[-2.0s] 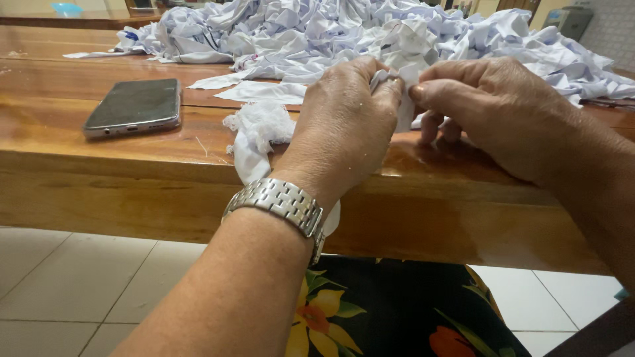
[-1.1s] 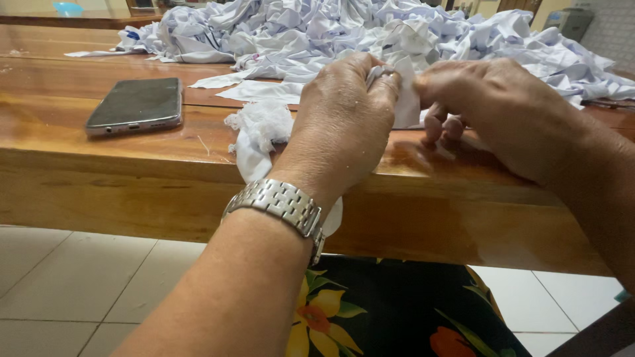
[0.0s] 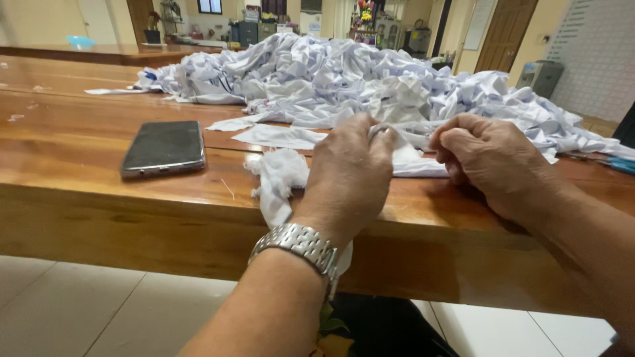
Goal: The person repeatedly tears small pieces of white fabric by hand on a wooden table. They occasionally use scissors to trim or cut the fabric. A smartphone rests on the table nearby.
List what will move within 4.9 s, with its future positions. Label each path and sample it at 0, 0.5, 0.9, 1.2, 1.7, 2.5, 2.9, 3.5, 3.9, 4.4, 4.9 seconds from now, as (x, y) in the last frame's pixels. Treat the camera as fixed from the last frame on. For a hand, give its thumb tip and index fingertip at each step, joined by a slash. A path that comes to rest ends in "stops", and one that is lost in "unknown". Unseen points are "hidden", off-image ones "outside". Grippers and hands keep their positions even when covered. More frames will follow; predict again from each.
white fabric strip with frayed end: (278, 183) (285, 185) (285, 188) (286, 189) (284, 183) (280, 181) (281, 180) (398, 131) (405, 129) (418, 127) (398, 150)
left hand: (395, 131)/(389, 136) (396, 130)/(389, 136) (411, 128)/(402, 138) (415, 126)/(409, 132) (410, 127)/(403, 132) (407, 119)/(405, 125) (404, 117)/(407, 126) (404, 139)/(400, 154) (406, 123)/(412, 153) (378, 134)/(376, 157) (392, 115)/(408, 162)
right hand: (439, 132)/(426, 148) (425, 162)/(414, 178) (431, 149)/(423, 166) (446, 134)/(431, 149) (424, 145)/(411, 166) (428, 155)/(406, 166) (460, 133)/(440, 150) (548, 111)/(539, 109) (510, 79)/(497, 72) (488, 124)/(487, 133) (581, 175)/(592, 177)

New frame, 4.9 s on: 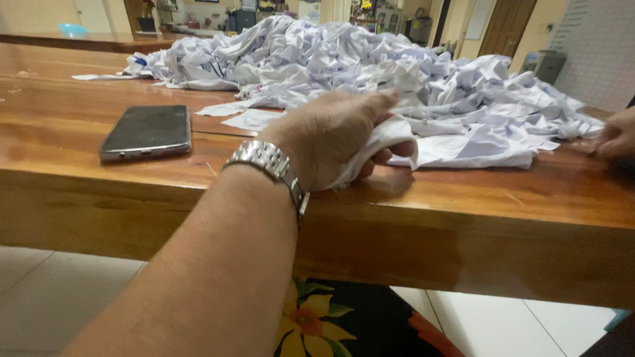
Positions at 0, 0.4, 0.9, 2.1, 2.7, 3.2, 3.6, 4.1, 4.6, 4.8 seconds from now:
white fabric strip with frayed end: (392, 134) (405, 144) (420, 135) (450, 162) (406, 166) (387, 160) (389, 124) (410, 101) (423, 101) (416, 102)
teal-handled scissors: hidden (582, 156) (518, 148) (595, 156) (510, 173) (521, 168) (576, 87) (492, 107) (483, 98) (477, 99)
left hand: (385, 96)/(402, 146) (408, 131)/(412, 147) (415, 119)/(418, 133) (439, 136)/(435, 142) (444, 110)/(394, 143) (406, 125)/(403, 126) (402, 96)/(413, 87) (421, 67)/(435, 45) (432, 60)/(442, 49) (420, 31)/(435, 67)
right hand: (584, 163)/(595, 165) (581, 160)/(597, 162) (442, 111)/(443, 136) (516, 120)/(524, 129) (528, 167)/(536, 167) (549, 180)/(556, 172) (581, 108)/(538, 169) (552, 80)/(499, 191) (539, 60)/(480, 169) (534, 67)/(472, 170)

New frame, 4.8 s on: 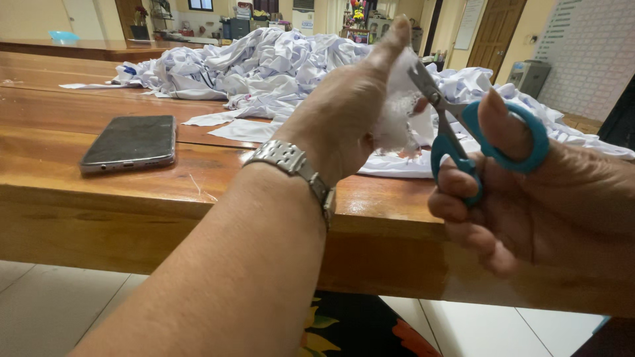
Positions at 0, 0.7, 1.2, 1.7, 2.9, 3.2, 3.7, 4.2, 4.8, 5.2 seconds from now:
white fabric strip with frayed end: (399, 114) (419, 141) (312, 160) hidden (155, 120) (163, 133) (131, 127) (153, 135) (168, 138) (168, 138)
teal-handled scissors: (451, 114) (450, 110) (457, 128) (415, 130) (419, 116) (431, 102) (466, 85) (408, 110) (254, 150) (254, 147)
black smartphone: (130, 143) (130, 143) (130, 143) (130, 143) (25, 128) (2, 133) stops
left hand: (401, 46)/(417, 81) (422, 87)/(395, 71) (315, 123)/(307, 126) (290, 146)/(286, 160) (186, 127)/(149, 133) (150, 87)/(148, 113) (132, 83)/(124, 86) (149, 149)/(149, 144) (125, 115)/(131, 118) (202, 140)/(205, 147)
right hand: (505, 83)/(451, 181) (498, 81)/(443, 166) (436, 119)/(451, 160) (407, 143)/(425, 159) (414, 135)/(431, 149) (423, 119)/(436, 135) (453, 104)/(451, 131) (398, 127)/(406, 129) (261, 158)/(291, 147) (262, 161)/(297, 150)

